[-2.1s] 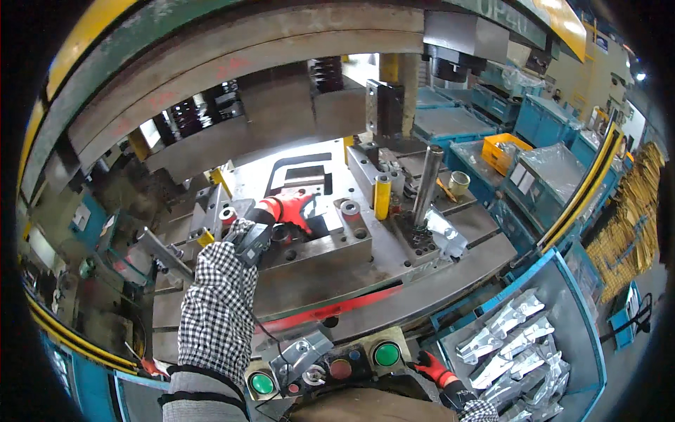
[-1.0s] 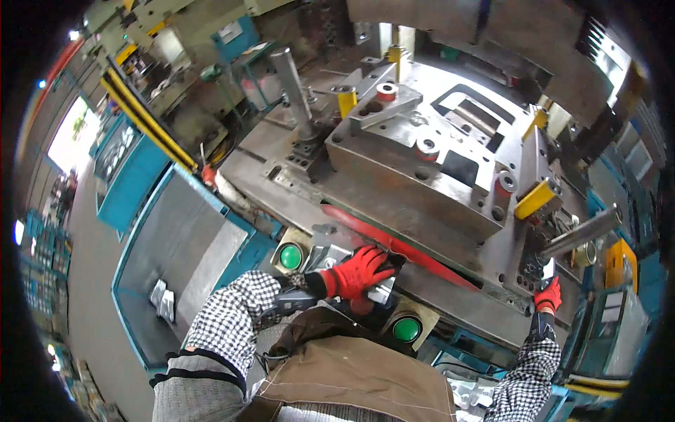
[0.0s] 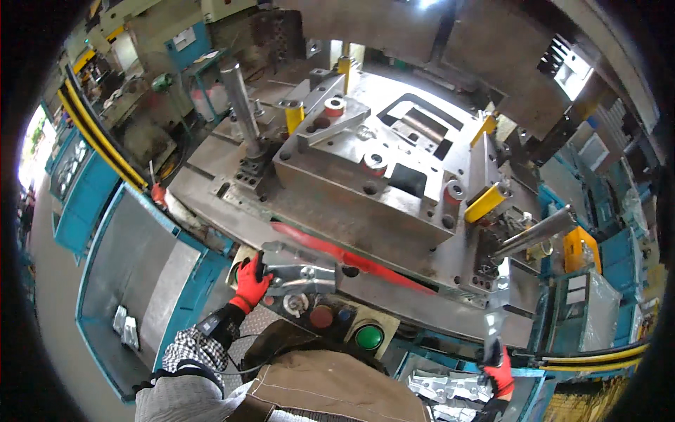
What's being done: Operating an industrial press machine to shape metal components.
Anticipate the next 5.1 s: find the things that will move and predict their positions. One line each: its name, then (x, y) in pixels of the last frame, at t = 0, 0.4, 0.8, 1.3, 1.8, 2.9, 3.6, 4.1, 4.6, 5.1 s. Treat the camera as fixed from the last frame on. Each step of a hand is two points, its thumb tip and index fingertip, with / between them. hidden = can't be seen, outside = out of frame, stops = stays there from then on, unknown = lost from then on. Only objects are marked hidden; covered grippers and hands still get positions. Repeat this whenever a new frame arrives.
stamped silver metal bracket: (494, 327) (428, 220) (381, 146) (377, 145) (386, 145) (386, 145) (386, 145) (386, 145) (399, 147) (331, 297)
left hand: (270, 276)/(257, 251) (276, 277)/(264, 253) (283, 282)/(268, 257) (280, 284)/(266, 257) (246, 274)/(236, 255) (248, 271)/(240, 254) (238, 267)/(237, 257) (394, 157)/(410, 122) (396, 167)/(424, 131) (319, 328)/(365, 293)
right hand: (479, 366)/(497, 338) (441, 279)/(464, 207) (418, 172)/(416, 133) (394, 150)/(412, 132) (385, 339)/(396, 327) (365, 331)/(391, 323) (362, 332)/(388, 320) (370, 347)/(392, 339) (388, 381)/(403, 377) (488, 294)/(516, 283)

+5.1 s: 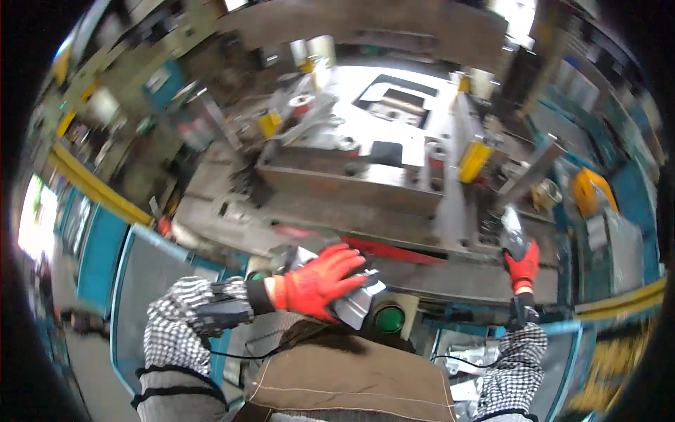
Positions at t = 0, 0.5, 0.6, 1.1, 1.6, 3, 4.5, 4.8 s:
stamped silver metal bracket: (343, 287) (321, 276) (319, 273) (314, 270) (318, 272) (308, 272) stops
stamped silver metal bracket: (513, 232) (518, 222) (519, 222) (541, 279) (408, 159) (364, 129) stops
left hand: (335, 319)/(370, 275) (334, 296)/(344, 255) (333, 294)/(342, 252) (314, 287)/(315, 249) (316, 278)/(320, 249) (259, 278)/(247, 266) (265, 285)/(257, 273) (256, 276)/(254, 266)
right hand: (507, 255)/(532, 238) (511, 240)/(530, 219) (513, 240)/(531, 218) (528, 310)/(544, 283) (436, 206)/(445, 139) (420, 329)/(429, 310) (389, 322)/(418, 307) (390, 322)/(417, 306)

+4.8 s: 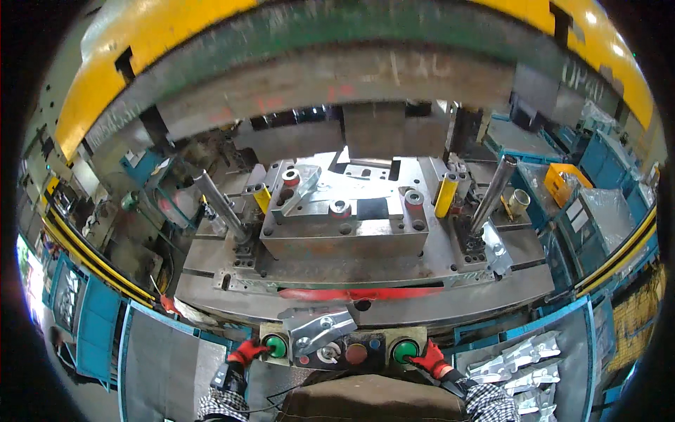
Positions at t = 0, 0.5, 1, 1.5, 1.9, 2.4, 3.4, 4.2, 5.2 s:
stamped silver metal bracket: (340, 191) (340, 191) (355, 186) (367, 328) (332, 337) (326, 324) (327, 328) (329, 328) (319, 327)
stamped silver metal bracket: (496, 249) (496, 249) (496, 249) (493, 241) (494, 235) (508, 237) (376, 182) (348, 186) (343, 191)
left hand: (266, 343)/(261, 334) (353, 197)/(354, 163) (361, 205)/(371, 169) (355, 359)/(382, 303) (351, 357)/(350, 319) (343, 344)/(340, 305) (327, 339)/(321, 310) (332, 338)/(327, 308) (277, 345)/(263, 336)
right hand: (404, 359)/(425, 338) (411, 362)/(427, 345) (459, 388)/(466, 383) (494, 265)/(514, 242) (491, 258)/(506, 232) (508, 259)/(529, 239) (411, 208)/(400, 165) (366, 183)/(365, 158) (416, 356)/(427, 333)

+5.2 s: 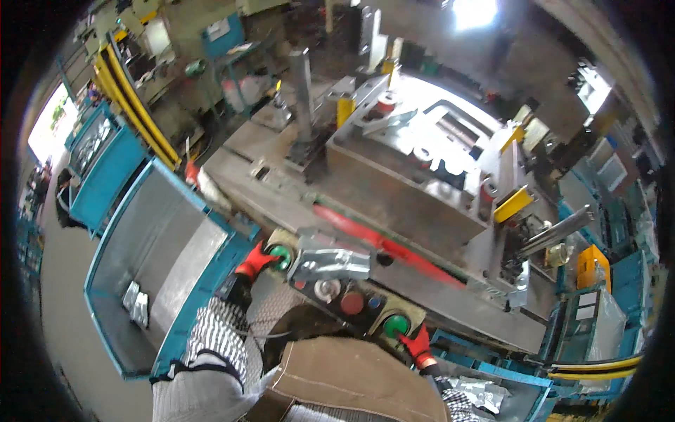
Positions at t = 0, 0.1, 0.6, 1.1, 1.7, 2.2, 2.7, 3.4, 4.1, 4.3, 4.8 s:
stamped silver metal bracket: (424, 142) (424, 142) (424, 142) (424, 142) (424, 142) (424, 142) (440, 143) (346, 288) (331, 262) stops
stamped silver metal bracket: (519, 287) (519, 287) (519, 287) (519, 287) (519, 287) (519, 287) (519, 287) (522, 271) (531, 279) (535, 322) (453, 202)
left hand: (277, 256)/(269, 241) (275, 256)/(271, 242) (273, 258)/(264, 243) (273, 255)/(267, 242) (273, 248)/(269, 234) (438, 160)/(457, 129) (437, 162)/(463, 134) (342, 318)/(372, 281) (311, 264)/(320, 230) (296, 261)/(285, 225) (304, 264)/(291, 237)
right hand: (394, 335)/(416, 318) (392, 334)/(413, 318) (385, 331)/(410, 318) (382, 330)/(411, 320) (383, 327)/(408, 315) (383, 347)/(404, 336) (404, 396)/(413, 394) (510, 286)/(529, 273) (521, 298)/(540, 293) (519, 343)/(533, 331) (467, 251)/(482, 189)

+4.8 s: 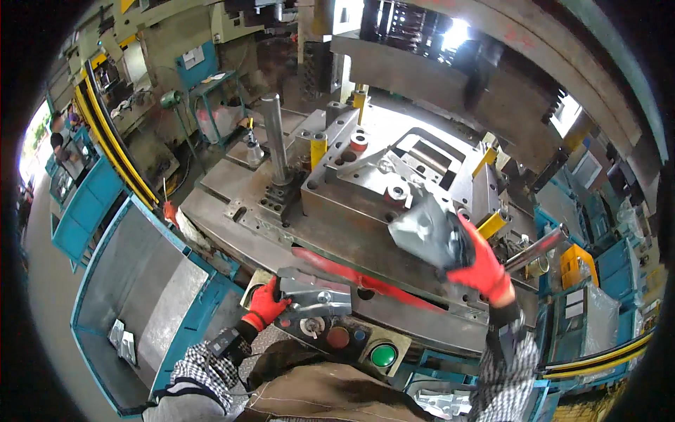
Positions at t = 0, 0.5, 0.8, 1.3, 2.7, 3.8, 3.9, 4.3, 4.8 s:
stamped silver metal bracket: (428, 232) (405, 180) (404, 178) (415, 183) hidden (393, 178) (393, 173) (332, 216) (325, 317)
left hand: (287, 301)/(272, 275) (236, 303)/(225, 284) (234, 297)/(222, 281) (267, 307)/(255, 288) (254, 298)/(249, 284) (402, 197)/(421, 173) (402, 196)/(423, 171) (329, 274)/(375, 187) (338, 342)/(358, 307)
right hand: (446, 279)/(456, 219) (425, 199)/(422, 169) (416, 188)/(423, 165) (402, 367)/(408, 355) (370, 358)/(397, 350) (400, 409)/(406, 408) (405, 410)/(411, 408) (493, 314)/(513, 312) (493, 303)/(513, 287)

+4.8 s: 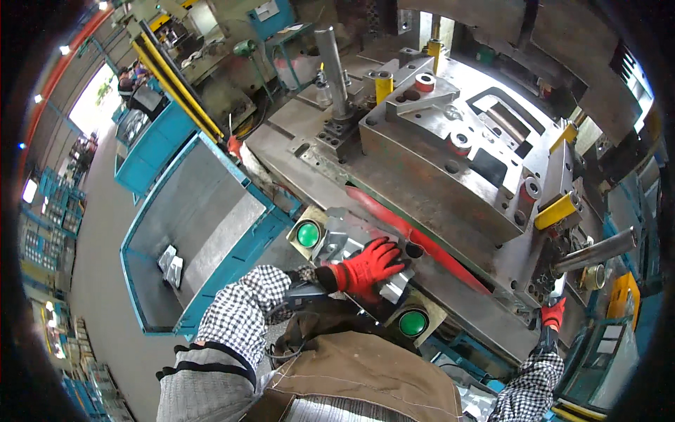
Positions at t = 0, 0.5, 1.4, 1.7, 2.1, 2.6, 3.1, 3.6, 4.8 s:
stamped silver metal bracket: (371, 269) (364, 242) (367, 245) (367, 249) (365, 249) (360, 244) stops
stamped silver metal bracket: (557, 288) (564, 296) (486, 125) (470, 132) (468, 132) (463, 131) (463, 131) (463, 131) (476, 135)
left hand: (374, 296)/(403, 265) (355, 261)/(375, 226) (336, 243)/(323, 215) (338, 248)/(325, 219) (335, 244)/(325, 216) (306, 236)/(303, 217) (308, 242)/(302, 225) (308, 237)/(304, 217) (477, 158)/(502, 128)
right hand: (540, 304)/(565, 295) (550, 316)/(568, 314) (507, 162)/(517, 121) (495, 163)/(493, 137) (485, 142)/(504, 121) (423, 340)/(435, 328) (406, 323)/(435, 321) (407, 323)/(435, 320) (409, 345)/(429, 338)

